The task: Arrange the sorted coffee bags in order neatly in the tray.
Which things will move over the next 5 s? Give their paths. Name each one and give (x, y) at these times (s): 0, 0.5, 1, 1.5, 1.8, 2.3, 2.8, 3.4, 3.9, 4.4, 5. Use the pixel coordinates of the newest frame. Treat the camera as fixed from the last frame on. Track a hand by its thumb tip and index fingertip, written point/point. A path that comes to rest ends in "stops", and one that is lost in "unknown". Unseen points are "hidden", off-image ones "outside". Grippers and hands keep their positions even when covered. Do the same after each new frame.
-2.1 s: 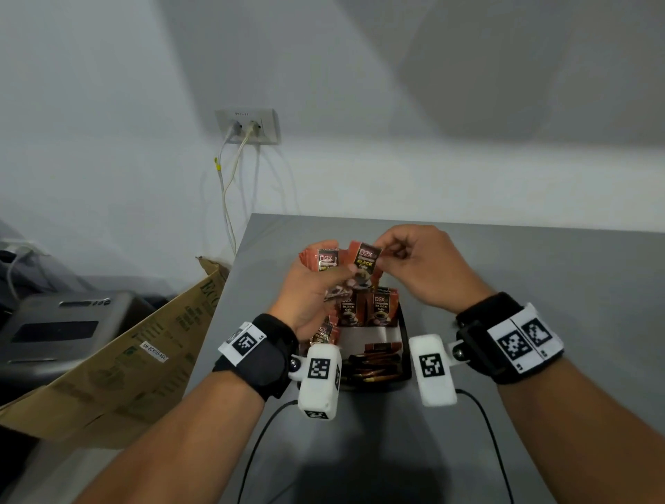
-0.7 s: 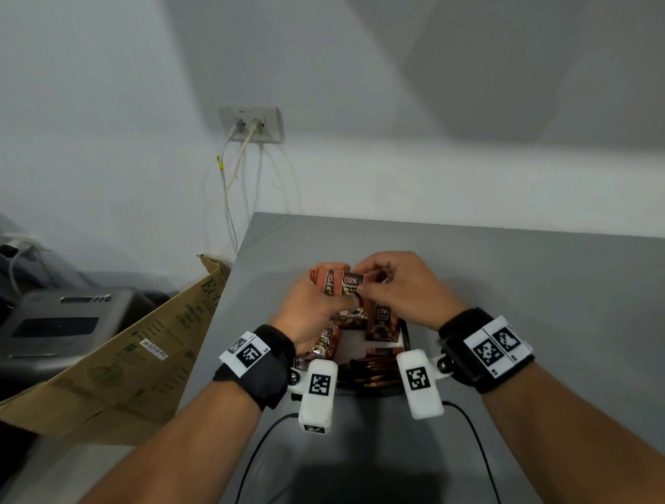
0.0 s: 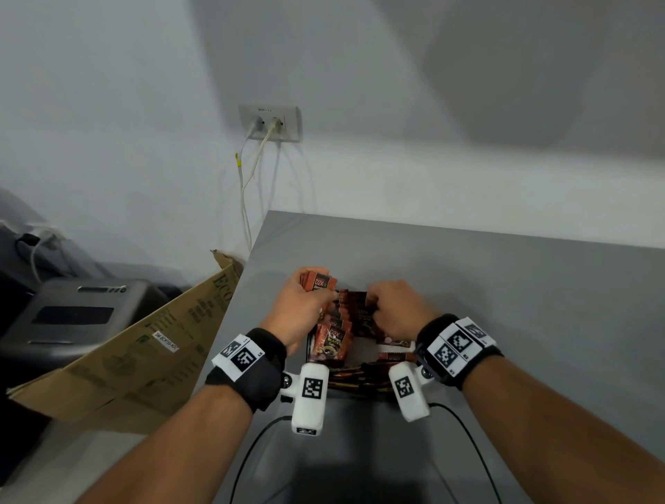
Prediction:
bunch of red-brown coffee sachets: (318, 284) (319, 287) (336, 288) (323, 288) (320, 289) (337, 286) (320, 290) (319, 293) (336, 290) (330, 287) (321, 294)
red-brown coffee sachet: hidden hidden hidden hidden hidden hidden hidden hidden hidden (353, 289) (371, 322)
left hand: (336, 292)/(331, 274) (337, 297)/(332, 278) (360, 310)/(357, 284) (338, 300)/(338, 285) (334, 303)/(335, 292) (358, 304)/(356, 284) (339, 304)/(338, 295) (339, 307)/(338, 307) (354, 310)/(354, 291) (365, 304)/(358, 291) (341, 304)/(343, 306)
right hand: (382, 310)/(367, 310) (379, 311)/(369, 306) (366, 286)/(362, 279) (382, 317)/(370, 318) (381, 312)/(368, 312) (363, 283)/(362, 278) (386, 317)/(378, 315) (381, 322)/(375, 315) (361, 294)/(355, 288) (368, 293)/(367, 294) (384, 327)/(382, 326)

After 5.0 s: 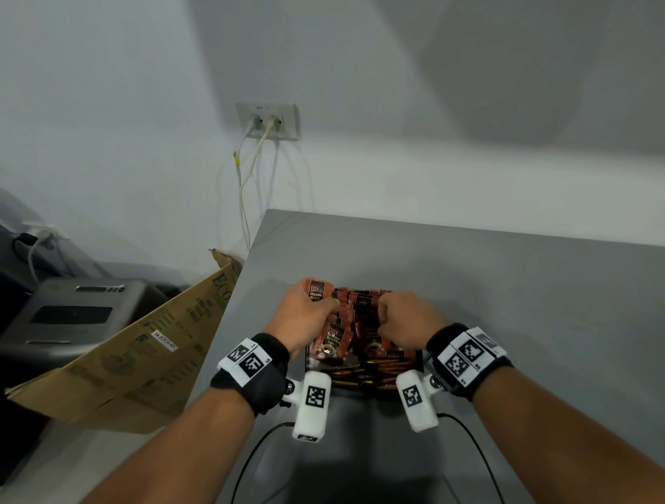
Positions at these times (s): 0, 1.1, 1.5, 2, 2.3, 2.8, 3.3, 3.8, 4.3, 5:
bunch of red-brown coffee sachets: (320, 292) (321, 293) (320, 293) (321, 293) (341, 295) hidden hidden hidden hidden hidden
red-brown coffee sachet: hidden hidden hidden hidden (350, 298) (405, 324) (396, 324) (398, 327) hidden hidden
left hand: (340, 302)/(342, 304) (337, 306)/(340, 307) (339, 306)/(341, 305) (333, 307)/(339, 307) (358, 312)/(352, 294) (346, 307)/(345, 300) (343, 309)/(344, 302) (345, 315)/(344, 306) (347, 356)/(358, 338) (345, 357)/(361, 347)
right hand: (383, 325)/(381, 325) (390, 318)/(379, 320) (376, 343)/(374, 318) (376, 330)/(376, 313) (364, 295)/(365, 286) (418, 310)/(406, 307) (410, 309)/(395, 306) (398, 318)/(397, 309) (387, 357)/(381, 344) (386, 362)/(375, 345)

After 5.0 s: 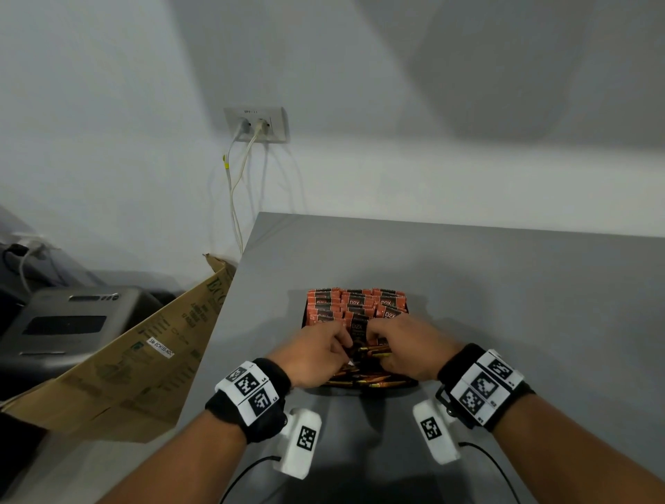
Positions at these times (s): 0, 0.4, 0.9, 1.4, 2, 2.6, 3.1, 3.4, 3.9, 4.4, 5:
bunch of orange-red coffee sachets: (363, 356) (373, 344) (367, 289) (361, 301) (352, 286) (330, 280) (341, 285) (342, 284) (338, 280) (342, 287) (333, 279)
small stack of red-brown coffee sachets: hidden hidden hidden hidden hidden (371, 290) (392, 280) (384, 277) (393, 281) (386, 280) (394, 281)
left hand: (339, 356)/(355, 345) (338, 354)/(352, 340) (367, 286)/(371, 272) (374, 293)/(381, 280) (359, 271)/(362, 255) (359, 289)/(353, 254) (357, 285)/(357, 265) (367, 286)/(363, 268) (358, 285)/(351, 255) (360, 290)/(361, 267) (356, 287)/(348, 256)
right hand: (380, 360)/(369, 343) (385, 353)/(381, 331) (371, 297)/(373, 272) (354, 343)/(338, 263) (369, 280)/(369, 264) (369, 291)/(378, 259) (388, 277)/(383, 259) (376, 271)/(367, 268) (389, 276)/(383, 259) (380, 277)/(368, 272) (392, 279)/(382, 266)

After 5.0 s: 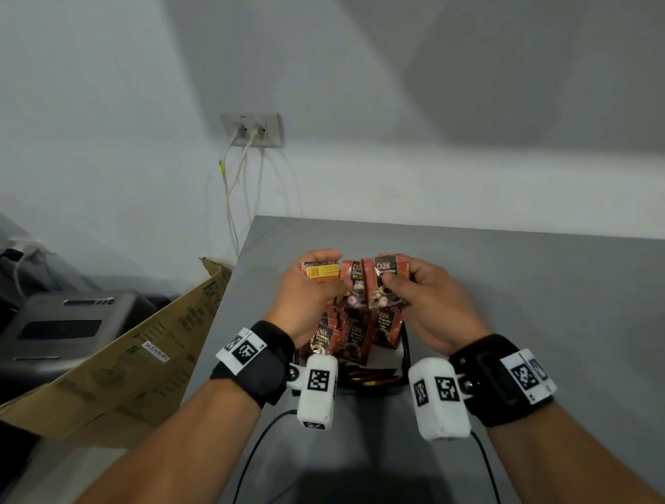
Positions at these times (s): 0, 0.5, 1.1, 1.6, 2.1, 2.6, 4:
bunch of orange-red coffee sachets: (327, 280) (342, 282) (347, 278) (331, 291) (347, 289) (343, 280) (314, 294)
left hand: (350, 287)/(341, 257) (355, 291)/(354, 274) (342, 287)/(334, 257) (334, 283)/(333, 278) (354, 269)/(373, 274) (356, 284)/(360, 253) (335, 296)/(336, 283)
right hand: (384, 279)/(374, 267) (376, 276)/(363, 269) (393, 272)/(383, 253) (395, 272)/(384, 265) (351, 293)/(352, 277) (336, 297)/(336, 232) (404, 320)/(391, 319)

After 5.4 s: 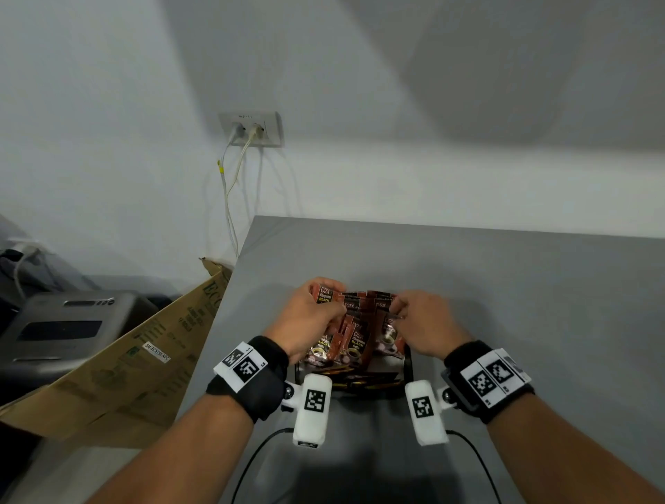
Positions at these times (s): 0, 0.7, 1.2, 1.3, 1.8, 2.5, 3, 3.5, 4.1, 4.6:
bunch of orange-red coffee sachets: (326, 297) (322, 302) (320, 299) (321, 298) (313, 298) (310, 299) (308, 301) (331, 296) (315, 302) (333, 311)
red-brown coffee sachet: hidden hidden hidden hidden hidden hidden hidden (365, 295) (385, 338) (384, 348)
left hand: (341, 310)/(346, 293) (339, 314)/(343, 298) (329, 318)/(341, 298) (329, 317)/(341, 298) (322, 314)/(334, 295) (319, 314)/(330, 297) (318, 316)/(329, 299) (354, 307)/(350, 288) (323, 320)/(332, 296) (341, 321)/(346, 297)
right hand: (401, 319)/(391, 314) (402, 326)/(386, 325) (370, 331)/(368, 322) (366, 331)/(369, 325) (365, 312)/(353, 311) (360, 340)/(357, 323) (362, 337)/(349, 334) (372, 298)/(369, 284) (386, 348)/(386, 332) (371, 323)/(375, 314)

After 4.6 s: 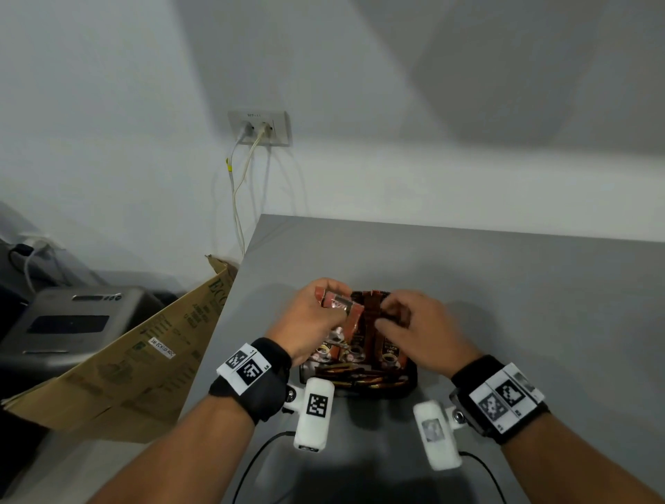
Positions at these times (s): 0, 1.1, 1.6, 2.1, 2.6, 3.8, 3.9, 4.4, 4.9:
bunch of orange-red coffee sachets: (339, 310) (333, 313) (321, 333) hidden hidden hidden hidden hidden hidden
bunch of red and black coffee sachets: (359, 375) (359, 375) (359, 375) (359, 375) (356, 370) (352, 334) (351, 326) (350, 311) (348, 317)
left hand: (346, 320)/(351, 296) (344, 326)/(338, 308) (298, 318)/(298, 309) (323, 353)/(322, 333) (341, 359)/(344, 343) (328, 330)/(339, 308) (324, 322)/(333, 307) (346, 314)/(363, 295) (358, 306)/(366, 296)
right hand: (376, 323)/(380, 314) (354, 309)/(349, 300) (341, 329)/(332, 324) (347, 333)/(346, 327) (367, 360)/(361, 358) (390, 335)/(382, 340) (394, 321)/(390, 330) (368, 299)/(363, 300) (342, 376)/(340, 265)

